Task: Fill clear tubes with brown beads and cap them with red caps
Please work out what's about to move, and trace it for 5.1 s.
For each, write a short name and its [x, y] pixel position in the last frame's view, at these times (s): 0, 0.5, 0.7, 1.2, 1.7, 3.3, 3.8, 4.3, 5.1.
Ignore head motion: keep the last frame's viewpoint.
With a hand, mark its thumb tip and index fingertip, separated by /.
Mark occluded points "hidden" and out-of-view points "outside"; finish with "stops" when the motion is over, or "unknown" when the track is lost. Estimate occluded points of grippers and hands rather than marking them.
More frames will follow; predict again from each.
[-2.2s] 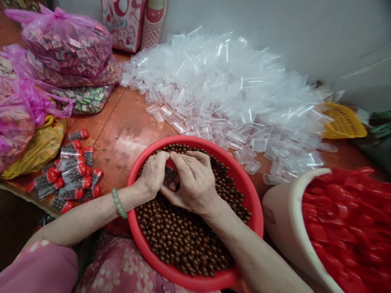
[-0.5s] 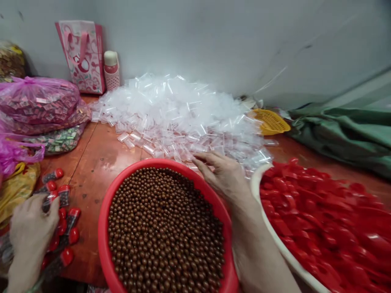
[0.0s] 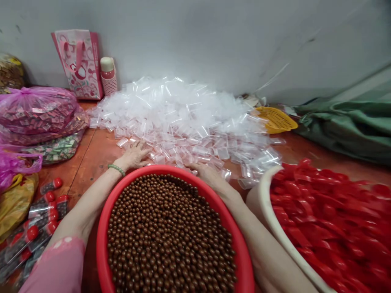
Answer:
clear plastic tube: hidden hidden [202, 159] [184, 202] [188, 205] [185, 205] hidden hidden hidden
empty clear plastic tube: hidden hidden hidden [158, 184] [172, 183] stops
left hand: [148, 161]/[151, 151] [142, 157]/[143, 156] [142, 157]/[142, 156] [146, 183]/[150, 178] [140, 197]/[148, 195] [135, 211]/[137, 212] unknown
right hand: [187, 175]/[182, 168] [186, 168]/[185, 167] [196, 166]/[194, 157] [183, 210]/[178, 203] [192, 211]/[185, 210] [189, 208]/[188, 211] [184, 217]/[183, 225] [185, 218]/[182, 224] [187, 233]/[177, 230]

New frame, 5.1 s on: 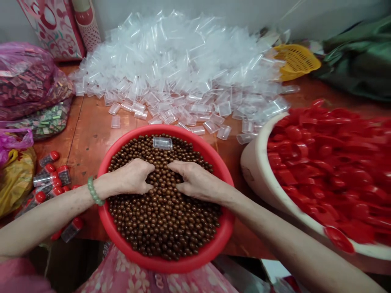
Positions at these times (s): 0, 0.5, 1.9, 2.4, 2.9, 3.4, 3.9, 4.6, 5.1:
clear plastic tube: [150, 177] [152, 173] [139, 176] [142, 176] [140, 175] [139, 174] [140, 174] stops
handful of red caps: hidden hidden hidden [308, 158] [199, 164] [182, 162] stops
handful of red caps: hidden hidden hidden hidden hidden hidden [274, 145] [200, 172] [191, 187]
red cap: hidden hidden hidden hidden hidden hidden [290, 112] [235, 112] [220, 113]
left hand: [149, 183]/[147, 182] [158, 186]/[162, 171] [150, 186]/[143, 172] [150, 186]/[144, 175] [150, 184]/[144, 172] [149, 183]/[143, 170] [149, 183]/[145, 170] [147, 183]/[144, 172] [149, 184]/[148, 171]
right hand: [179, 184]/[170, 182] [172, 183]/[164, 172] [284, 169]/[286, 148] [301, 163]/[307, 165] [205, 172]/[202, 162] [264, 147]/[270, 129] [275, 149]/[267, 146] [203, 182]/[198, 163] [213, 115]/[217, 114]

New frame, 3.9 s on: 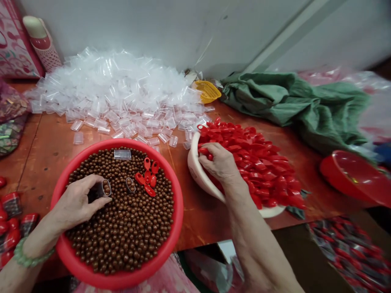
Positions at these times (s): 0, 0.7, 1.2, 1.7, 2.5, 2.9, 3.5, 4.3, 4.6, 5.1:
clear plastic tube: [101, 189] [102, 191] [103, 190] [95, 179] [95, 196] [93, 195] [94, 195] [89, 195] [85, 189] [81, 189]
handful of red caps: [205, 151] [156, 179] [151, 194] [151, 194] [151, 194] [151, 194] [151, 194] hidden hidden hidden
red cap: [202, 129] [162, 131] [167, 130] [156, 137] [120, 178] [120, 178] hidden hidden hidden hidden
left hand: [109, 196]/[106, 185] [108, 197]/[106, 186] [109, 197]/[108, 185] [99, 188]/[105, 175] [100, 206]/[110, 197] [98, 204]/[107, 194] [100, 205]/[105, 195] [90, 200]/[99, 184] [94, 203]/[98, 180] [91, 205]/[95, 178]
right hand: [202, 154]/[198, 152] [150, 187]/[145, 171] [163, 131]/[166, 130] [157, 147]/[156, 142] [100, 200]/[93, 191] [98, 200]/[96, 188] [99, 201]/[108, 191] [132, 211]/[133, 201] [141, 210]/[138, 210] [133, 201]/[131, 192]

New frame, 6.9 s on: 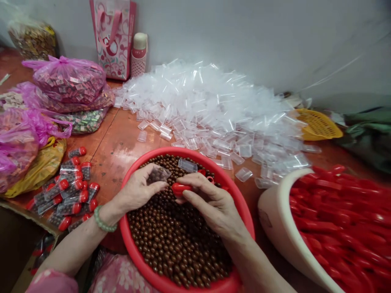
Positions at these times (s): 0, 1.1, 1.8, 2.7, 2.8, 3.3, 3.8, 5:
clear plastic tube: [159, 175] [172, 184] [166, 184] [170, 186] [169, 186] [168, 186] [164, 181] [167, 183]
red cap: [181, 189] [204, 181] [199, 181] [174, 176] [174, 175] [175, 177] [186, 176] [170, 174]
left hand: [173, 187]/[171, 180] [183, 191]/[180, 184] [179, 198]/[181, 191] [177, 198]/[181, 192] [175, 199]/[179, 193] [174, 199]/[177, 192] [175, 199]/[175, 181] [176, 189]/[176, 188]
right hand: [183, 192]/[178, 182] [209, 181]/[202, 169] [202, 183]/[198, 171] [176, 180]/[174, 170] [177, 177]/[175, 169] [177, 178]/[175, 169] [189, 179]/[186, 169] [173, 180]/[171, 174]

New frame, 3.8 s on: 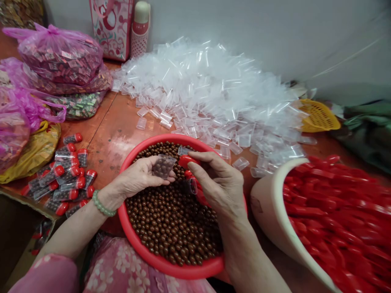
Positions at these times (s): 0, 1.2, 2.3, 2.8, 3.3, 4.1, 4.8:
clear plastic tube: [164, 167] [166, 169] [162, 175] [159, 178] [158, 188] hidden hidden
clear plastic tube: [191, 186] hidden hidden hidden hidden [192, 186] [186, 173]
red cap: [186, 162] [169, 159] [165, 165] [162, 167] [160, 176] hidden hidden
left hand: [174, 185]/[174, 167] [176, 175]/[175, 175] [176, 176]/[175, 181] [163, 153]/[170, 170] unknown
right hand: [189, 165]/[187, 155] [173, 165]/[171, 160] [157, 181]/[164, 159] [152, 184]/[159, 157] [154, 186]/[158, 163] [190, 195]/[189, 178] [197, 179]/[192, 170]

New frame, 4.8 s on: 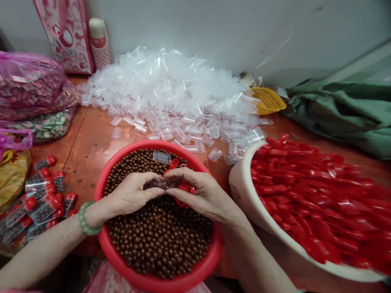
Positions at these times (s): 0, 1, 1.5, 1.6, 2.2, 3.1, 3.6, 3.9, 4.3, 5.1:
clear plastic tube: [156, 184] [137, 180] [138, 183] [132, 179] [137, 186] [136, 185] [137, 187] [135, 185] [134, 186] [129, 188]
red cap: hidden [174, 164] [155, 175] [151, 171] [143, 173] [140, 175] [138, 179] [143, 172] [133, 176] [139, 178]
left hand: [163, 189]/[166, 187] [145, 194]/[145, 175] [144, 192]/[147, 180] [143, 193]/[143, 175] [145, 201]/[149, 184] [147, 195]/[148, 185] [146, 194]/[148, 186] [145, 193]/[147, 184] [145, 192]/[149, 183] [130, 170]/[141, 183]
right hand: [168, 188]/[162, 180] [180, 170]/[177, 166] [155, 176]/[149, 166] [151, 174]/[146, 166] [146, 176]/[141, 168] [146, 178]/[137, 175] [145, 180]/[138, 179] [149, 174]/[143, 170] [140, 179]/[134, 178] [141, 187]/[130, 173]

